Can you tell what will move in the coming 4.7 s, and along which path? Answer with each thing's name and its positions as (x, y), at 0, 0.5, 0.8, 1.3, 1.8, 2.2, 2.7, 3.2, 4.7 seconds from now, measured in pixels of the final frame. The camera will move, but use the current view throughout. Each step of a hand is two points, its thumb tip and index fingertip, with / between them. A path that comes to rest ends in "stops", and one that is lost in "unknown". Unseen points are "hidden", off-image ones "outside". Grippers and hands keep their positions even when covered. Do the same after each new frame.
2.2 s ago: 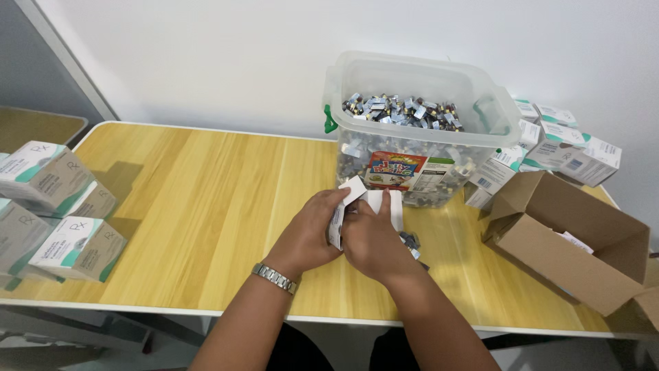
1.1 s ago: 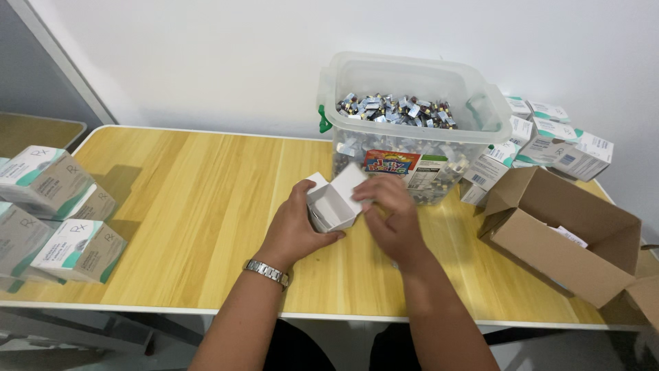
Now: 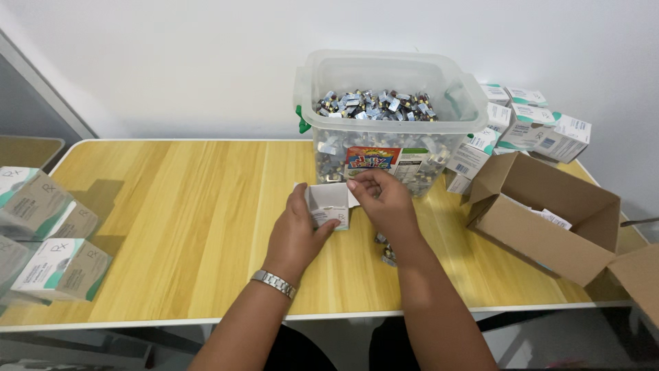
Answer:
small white and teal medicine box: (328, 207) (339, 217) (343, 220) (348, 224) (344, 219) (349, 224) (357, 223) (346, 217) (347, 221)
small bunch of blister-packed capsules: (386, 249) (386, 249) (376, 256) (383, 233) (415, 206) (404, 211) (390, 219) stops
left hand: (336, 224)/(299, 183) (343, 244)/(314, 179) (345, 254)/(316, 180) (346, 250)/(318, 182) (337, 245)/(324, 205) (340, 245)/(328, 216) (341, 247)/(339, 220) (338, 247)/(329, 198) (341, 248)/(321, 181)
right hand: (349, 184)/(352, 180) (385, 189)/(385, 182) (375, 266)/(376, 233) (381, 236)/(389, 229) (418, 179)/(410, 187) (394, 197)/(394, 199) (530, 163)/(530, 154) (533, 222)/(531, 206) (369, 203)/(373, 202)

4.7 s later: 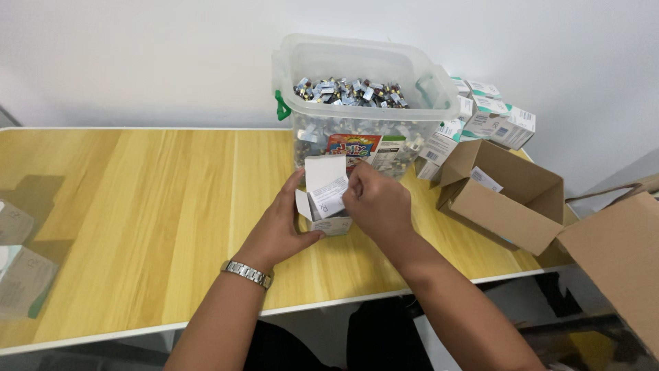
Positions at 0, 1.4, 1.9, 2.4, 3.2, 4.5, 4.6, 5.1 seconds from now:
small white and teal medicine box: (327, 209) (324, 209) (320, 207) (315, 199) (327, 206) stops
folded paper leaflet: (329, 196) (324, 210) (320, 210) stops
small bunch of blister-packed capsules: (378, 204) (378, 204) (378, 204) (378, 204) (369, 213) (359, 216) (362, 214) (375, 213)
left hand: (322, 237)/(300, 168) (310, 234)/(306, 186) (310, 233)/(308, 188) (312, 226)/(290, 171) (301, 201)/(268, 165) (351, 239)/(357, 240) (351, 240)/(362, 236) (350, 206)/(369, 216)
right hand: (350, 189)/(354, 188) (349, 198)/(349, 196) (339, 224)/(339, 225) (365, 180)/(351, 177) (358, 224)/(357, 206) (354, 220)/(352, 213) (356, 218)/(353, 210) (372, 200)/(372, 191)

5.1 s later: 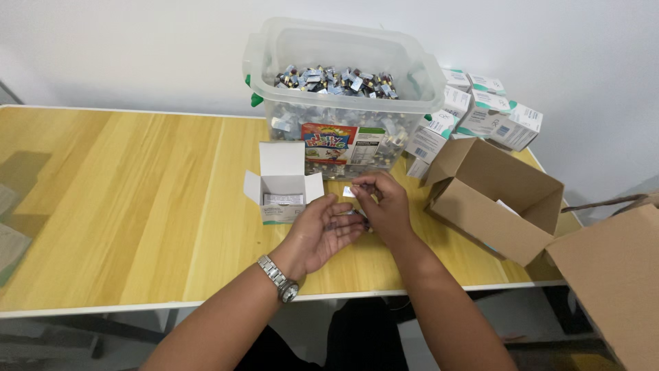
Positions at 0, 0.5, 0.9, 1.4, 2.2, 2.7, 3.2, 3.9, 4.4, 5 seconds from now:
small bunch of blister-packed capsules: (354, 206) (356, 219) (350, 218) (353, 215) (337, 211) (334, 207) stops
left hand: (331, 198)/(350, 210) (317, 193)/(341, 191) (317, 195)/(338, 191) (313, 195)/(334, 191) (326, 196)/(349, 196) (324, 201)/(341, 192) stops
right hand: (353, 194)/(353, 184) (358, 216)/(361, 192) (353, 218)/(356, 211) (361, 222)/(361, 212) (355, 207)/(353, 190) (375, 212)/(374, 204) (372, 240)/(374, 219) (366, 236)/(361, 224) (371, 215)/(368, 207) (410, 187)/(400, 190)

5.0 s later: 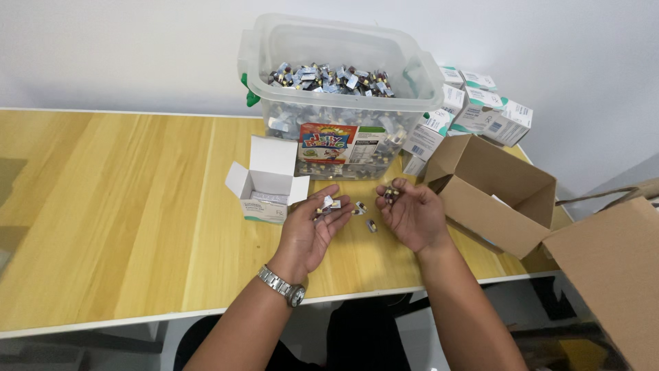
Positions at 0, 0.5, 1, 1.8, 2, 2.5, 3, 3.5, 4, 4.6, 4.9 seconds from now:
small bunch of blister-packed capsules: (328, 206) (329, 205) (329, 205) (327, 204) (328, 204) (326, 204) (324, 213) (334, 214) (281, 161) (276, 185) (274, 196)
left hand: (318, 197)/(336, 189) (319, 197)/(336, 189) (319, 195)/(338, 188) (318, 196)/(335, 188) (318, 195)/(335, 189) (319, 195)/(334, 189) (315, 194)/(330, 194) (329, 201)/(345, 201) (290, 165)/(291, 165) (284, 181)/(291, 184) (270, 175)/(287, 172)
right hand: (408, 185)/(398, 189) (368, 224)/(377, 220) (361, 203)/(363, 195) (360, 210)/(359, 203) (358, 210)/(358, 204) (369, 199)/(369, 195) (330, 215)/(321, 195) (367, 176)/(367, 172) (364, 188)/(362, 185) stops

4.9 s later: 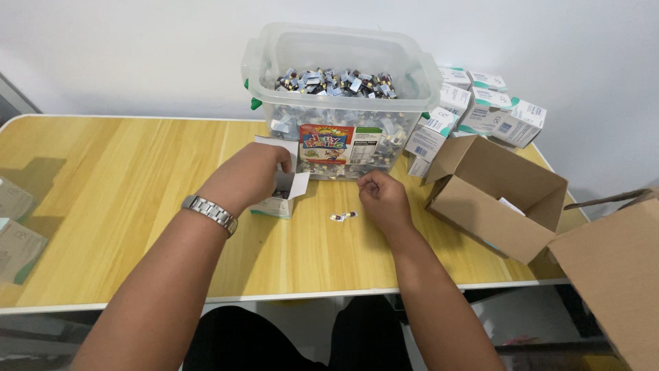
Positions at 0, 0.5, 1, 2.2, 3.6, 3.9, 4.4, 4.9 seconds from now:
large handful of blister-packed capsules: hidden hidden hidden (352, 44) (361, 222) (340, 228) stops
left hand: (267, 174)/(285, 171) (344, 90)/(338, 76) (326, 125)/(324, 109) (364, 28)/(364, 25) (352, 234)/(355, 218) (344, 213)/(349, 203) (332, 201)/(344, 192) (327, 199)/(339, 188)
right hand: (361, 190)/(360, 186) (358, 192)/(357, 187) (365, 193)/(364, 187) (362, 195)/(361, 190) (365, 188)/(363, 184) (363, 188)/(359, 183) (352, 210)/(352, 202) (351, 213)/(345, 202)

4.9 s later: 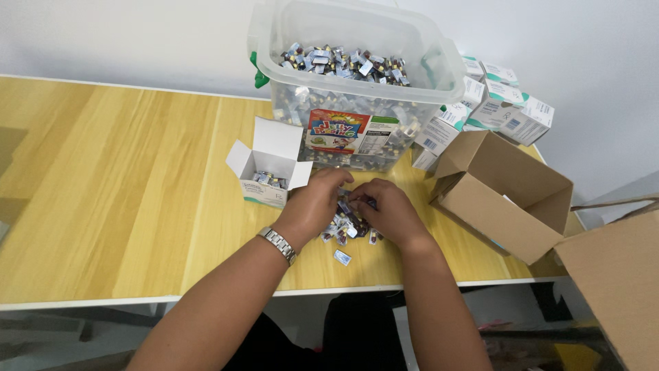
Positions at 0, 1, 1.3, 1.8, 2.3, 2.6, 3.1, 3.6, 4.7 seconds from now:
few blister-packed capsules: hidden (354, 196) (349, 198) (340, 183) (338, 184) (347, 193) (352, 200) (271, 147) (265, 168)
left hand: (334, 191)/(348, 179) (342, 192)/(354, 183) (340, 182)/(357, 188) (333, 175)/(344, 168) (332, 177)/(342, 168) (344, 178)/(356, 181) (349, 194)/(362, 190) (269, 145)/(279, 138) (360, 214)/(362, 204)
right hand: (357, 206)/(351, 195) (365, 183)/(362, 176) (355, 192)/(356, 185) (348, 211)/(351, 194) (354, 195)/(356, 192) (357, 187)/(358, 183) (380, 172)/(375, 176) (371, 175)/(369, 180) (331, 225)/(330, 204)

